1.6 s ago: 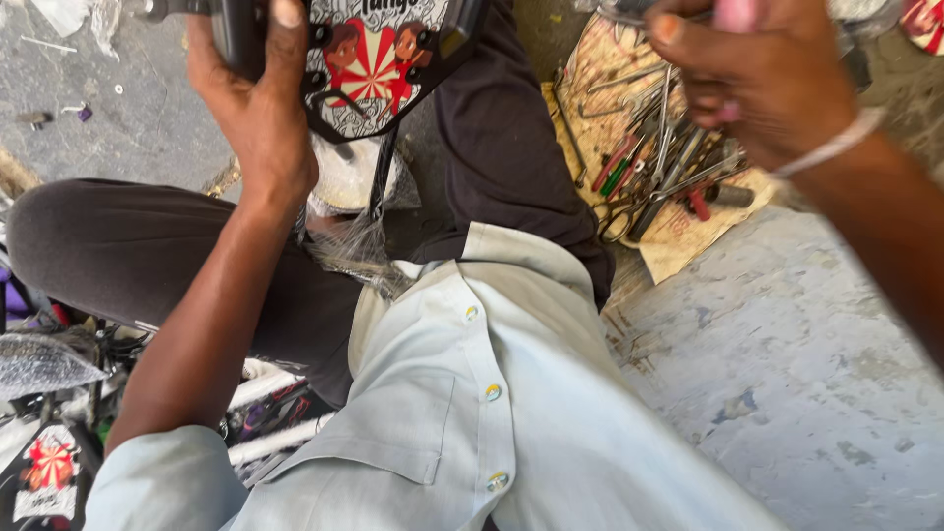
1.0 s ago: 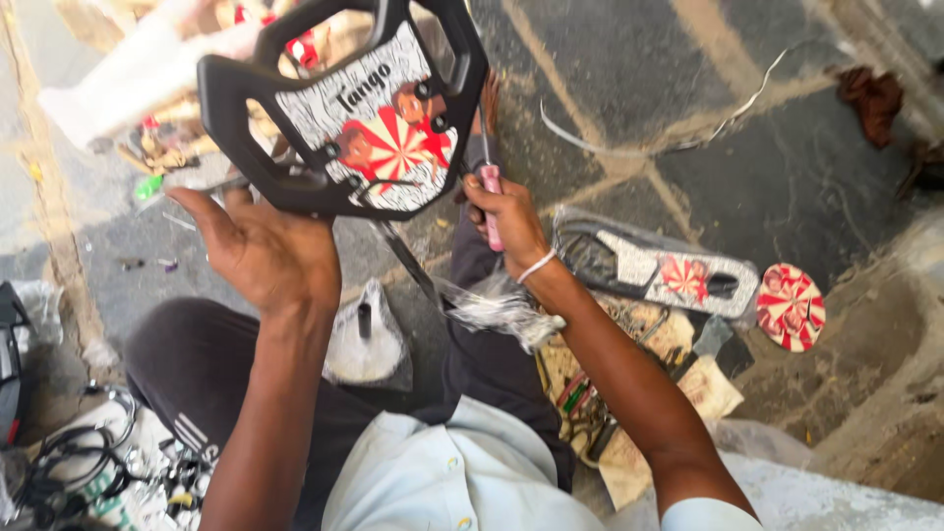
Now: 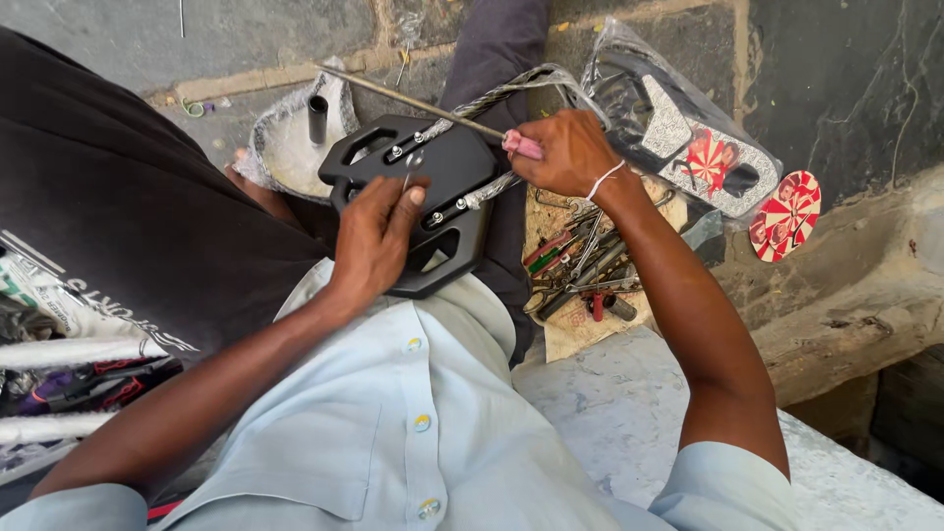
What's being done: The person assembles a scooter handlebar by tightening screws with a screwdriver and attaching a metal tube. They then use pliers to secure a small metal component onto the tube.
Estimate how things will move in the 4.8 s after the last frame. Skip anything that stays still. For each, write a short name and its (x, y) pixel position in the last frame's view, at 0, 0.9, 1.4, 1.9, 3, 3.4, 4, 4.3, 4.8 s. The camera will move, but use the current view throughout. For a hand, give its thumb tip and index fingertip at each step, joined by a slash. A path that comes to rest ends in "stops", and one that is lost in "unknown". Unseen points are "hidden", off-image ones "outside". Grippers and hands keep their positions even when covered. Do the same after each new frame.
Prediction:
black Tango backrest with wrapped metal tube: (431, 184) (446, 188) (450, 187) (452, 192) (454, 186) (453, 182) (456, 182) (456, 181) (448, 185)
pink-handled screwdriver: (450, 117) (467, 109) (471, 110) (471, 108) (495, 112) (496, 114) (502, 118) stops
small open-ended wrench: (409, 177) (436, 217) (445, 221) (447, 224) (446, 233) (449, 233) (427, 193) (427, 191) (420, 213)
left hand: (420, 197)/(422, 190) (415, 245)/(435, 213) (465, 287)/(436, 212) (446, 252)/(439, 212) (442, 258)/(447, 196) (437, 248)/(446, 203) (414, 181)/(400, 168) (417, 177)/(403, 161) (406, 206)/(393, 204)
right hand: (516, 155)/(525, 153) (525, 160)/(541, 150) (523, 160)/(544, 150) (520, 157)/(537, 142) (524, 154)/(540, 139) (524, 154)/(538, 140) stops

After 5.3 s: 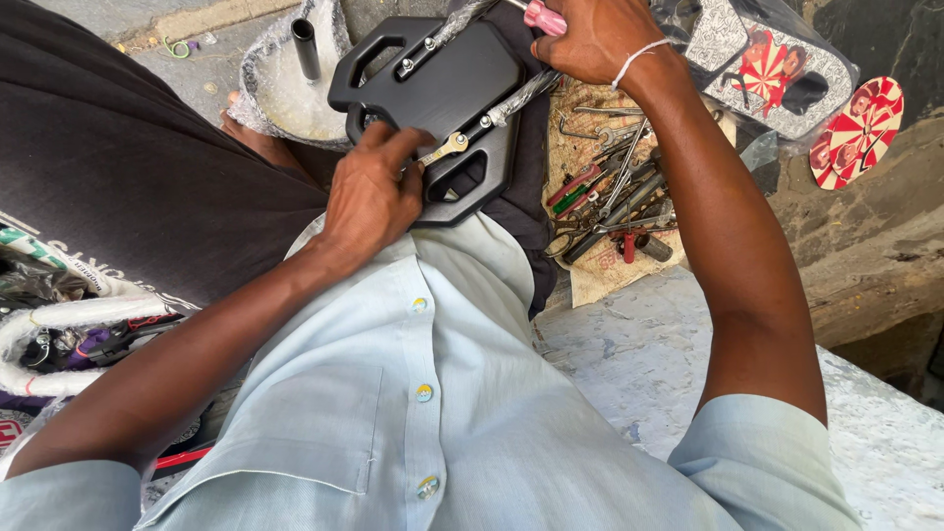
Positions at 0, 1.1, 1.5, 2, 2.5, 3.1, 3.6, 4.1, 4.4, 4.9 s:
black Tango backrest with wrapped metal tube: (447, 96) (459, 82) (434, 57) (386, 105) (383, 111) (386, 108) (389, 108) (401, 103) (412, 103) (419, 105)
pink-handled screwdriver: (528, 9) hidden hidden (565, 220) (506, 206) (511, 197) (509, 196) (526, 172) (537, 188) (548, 187)
small open-ended wrench: (432, 156) (464, 112) hidden hidden hidden hidden hidden hidden hidden hidden
left hand: (414, 170)/(428, 148) (486, 198)/(458, 111) (384, 112)/(396, 64) (332, 173)/(342, 150) (334, 171)/(337, 155) (336, 172)/(344, 152) (338, 167)/(346, 150) (345, 166)/(354, 149) (356, 163)/(363, 148) (358, 171)/(367, 155)
right hand: (542, 52)/(554, 27) (536, 31)/(554, 14) unknown

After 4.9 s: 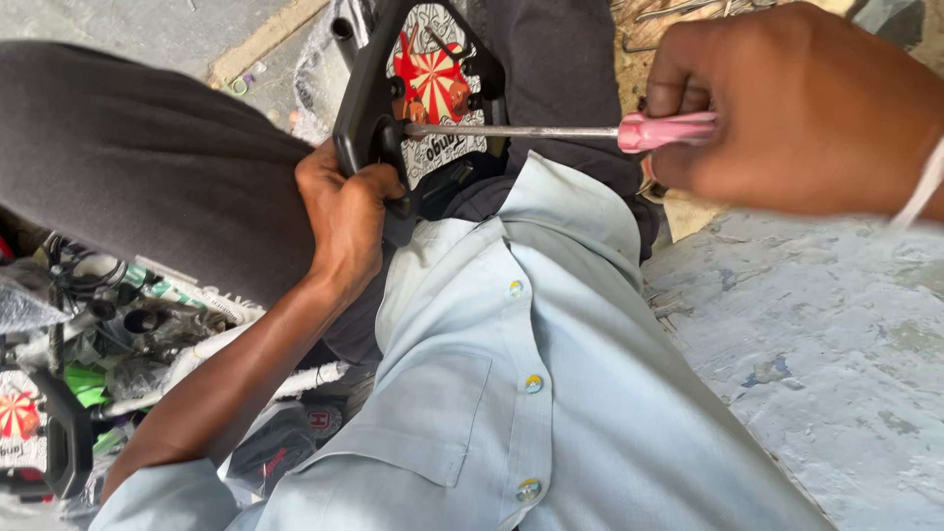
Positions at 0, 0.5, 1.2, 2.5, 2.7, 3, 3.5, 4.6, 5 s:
black Tango backrest with wrapped metal tube: (423, 91) (419, 98) (421, 103) (418, 92) (417, 107) (417, 104) (415, 99) (448, 84) (487, 91)
pink-handled screwdriver: (575, 133) (576, 139) (574, 147) (570, 144) (570, 162) (569, 153) (575, 171) outside outside
left hand: (386, 178)/(390, 158) (388, 182)/(391, 160) (391, 189)/(394, 171) (386, 188)/(393, 175) (387, 191)/(390, 177) (382, 189)/(387, 172) (390, 195)/(392, 173) (396, 179)/(389, 141) (414, 157)/(446, 133)
right hand: (650, 149)/(662, 135) (644, 154)/(676, 138) (652, 171)/(685, 141) (655, 180)/(686, 112) (647, 171)/(670, 163) (652, 178)/(671, 156) (670, 200)/(685, 148) outside outside

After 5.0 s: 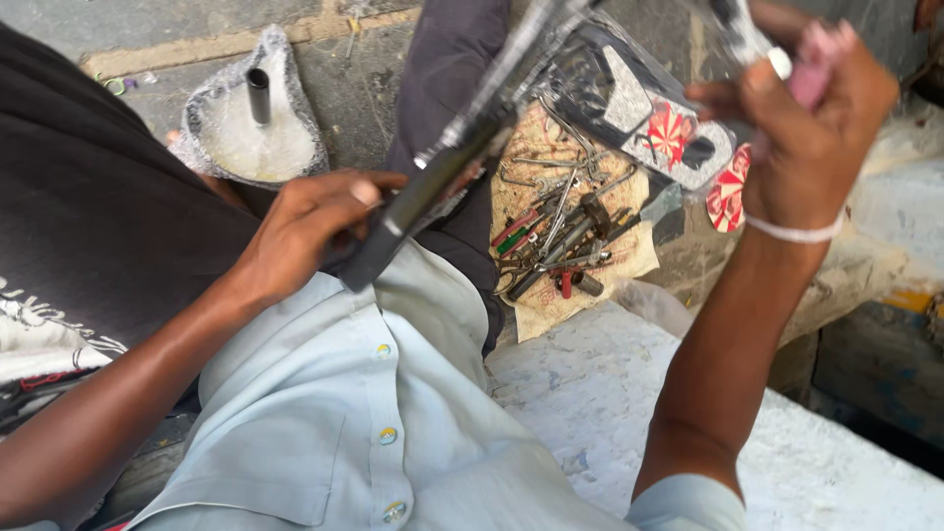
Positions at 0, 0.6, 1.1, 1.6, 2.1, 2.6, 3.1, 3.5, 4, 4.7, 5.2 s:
black Tango backrest with wrapped metal tube: (450, 162) (474, 200) (473, 192) (452, 191) (429, 179) (400, 189) (384, 162) (385, 166) (403, 168) stops
pink-handled screwdriver: (811, 71) (855, 157) (852, 133) (847, 96) (816, 77) (568, 280) (532, 260) (522, 259) (538, 263) stops
left hand: (370, 195)/(400, 185) (405, 209)/(431, 181) (436, 237)/(427, 186) (440, 252)/(407, 202) (404, 261)/(378, 219) (347, 245)/(358, 180) (329, 218)/(336, 174) (331, 218)/(337, 171) (351, 218)/(357, 156) stops
right hand: (760, 66)/(764, 20) (791, 153)/(797, 118) (788, 123)/(793, 91) (776, 93)/(787, 57) (747, 77)/(768, 30) (635, 338)/(642, 282) (595, 311)/(591, 270) (581, 300)/(574, 268) (593, 301)/(585, 281) (599, 316)/(577, 285) (590, 313)/(573, 285)

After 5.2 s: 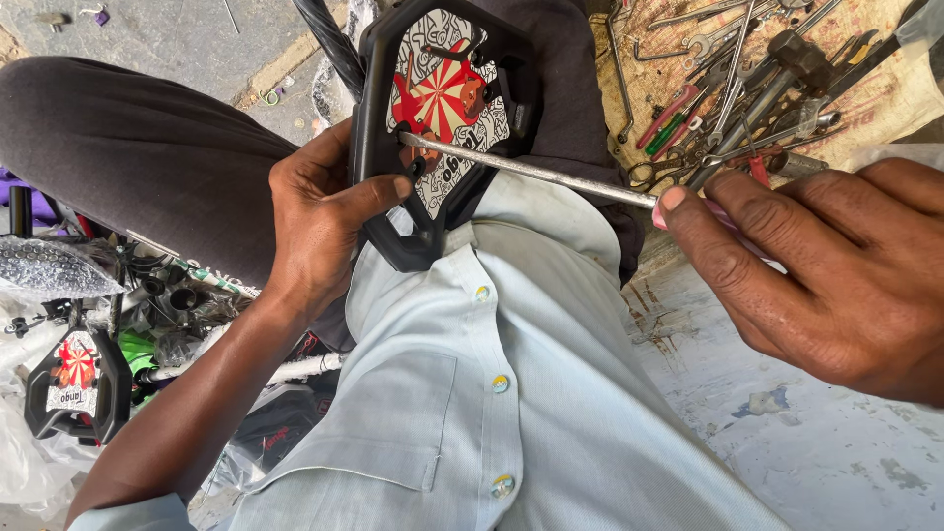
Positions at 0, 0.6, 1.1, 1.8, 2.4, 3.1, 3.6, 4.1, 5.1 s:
black Tango backrest with wrapped metal tube: (443, 115) (445, 121) (450, 114) (450, 121) (459, 119) (445, 114) (449, 119) (442, 124) (426, 87)
pink-handled screwdriver: (605, 190) (619, 189) (649, 204) (648, 193) (648, 209) (642, 187) (659, 188) (647, 191) (662, 85)
left hand: (403, 189)/(395, 125) (409, 196)/(399, 130) (407, 195)/(401, 136) (414, 204)/(394, 124) (418, 199)/(409, 131) (410, 197)/(391, 119) (417, 199)/(413, 155) (413, 202)/(397, 132) (410, 178)/(383, 110)
right hand: (711, 245)/(671, 211) (676, 236)/(681, 199) (689, 267)/(699, 223) (696, 248)/(712, 213) (710, 253)/(732, 195) (694, 249)/(689, 223) (704, 244)/(752, 202) (690, 239)/(723, 188) (756, 113)/(715, 124)

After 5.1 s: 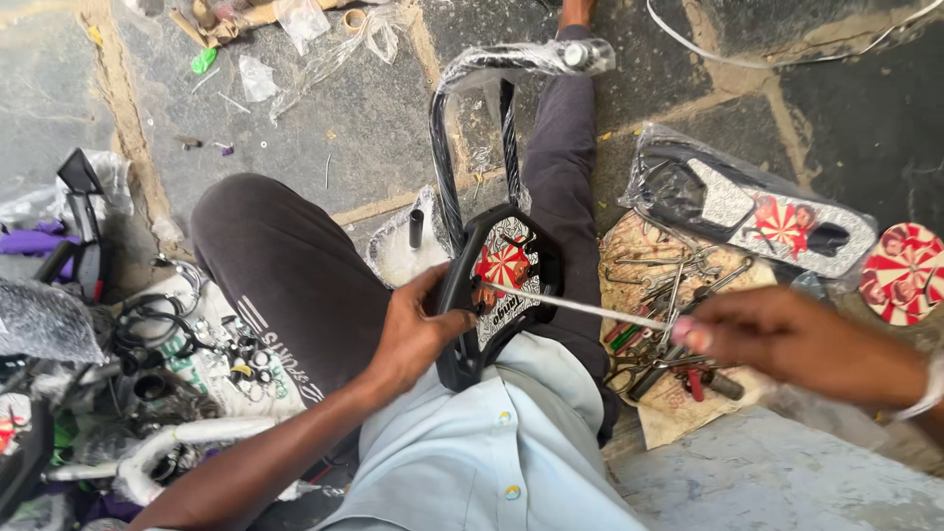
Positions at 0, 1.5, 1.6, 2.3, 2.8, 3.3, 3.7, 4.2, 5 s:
black Tango backrest with wrapped metal tube: (499, 268) (491, 259) (495, 267) (521, 281) (326, 270) (134, 260) (276, 190) (317, 182) (350, 205)
pink-handled screwdriver: (634, 319) hidden (481, 310) stops
bubble-wrapped seat with black post: (409, 248) (409, 248) (409, 248) (409, 248) (409, 248) (409, 248) (412, 269) (427, 259) (521, 204)
left hand: (470, 319)/(464, 272) (447, 283)/(447, 248) (442, 262)/(436, 235) (448, 274)/(460, 266) unknown
right hand: (693, 343)/(671, 345) (560, 192)/(545, 217) (568, 187)/(552, 216) (664, 149)/(623, 191) (511, 239)/(510, 243) (450, 197)/(458, 202) (426, 222)/(437, 235) (455, 258)/(459, 247) (553, 228)/(560, 218)

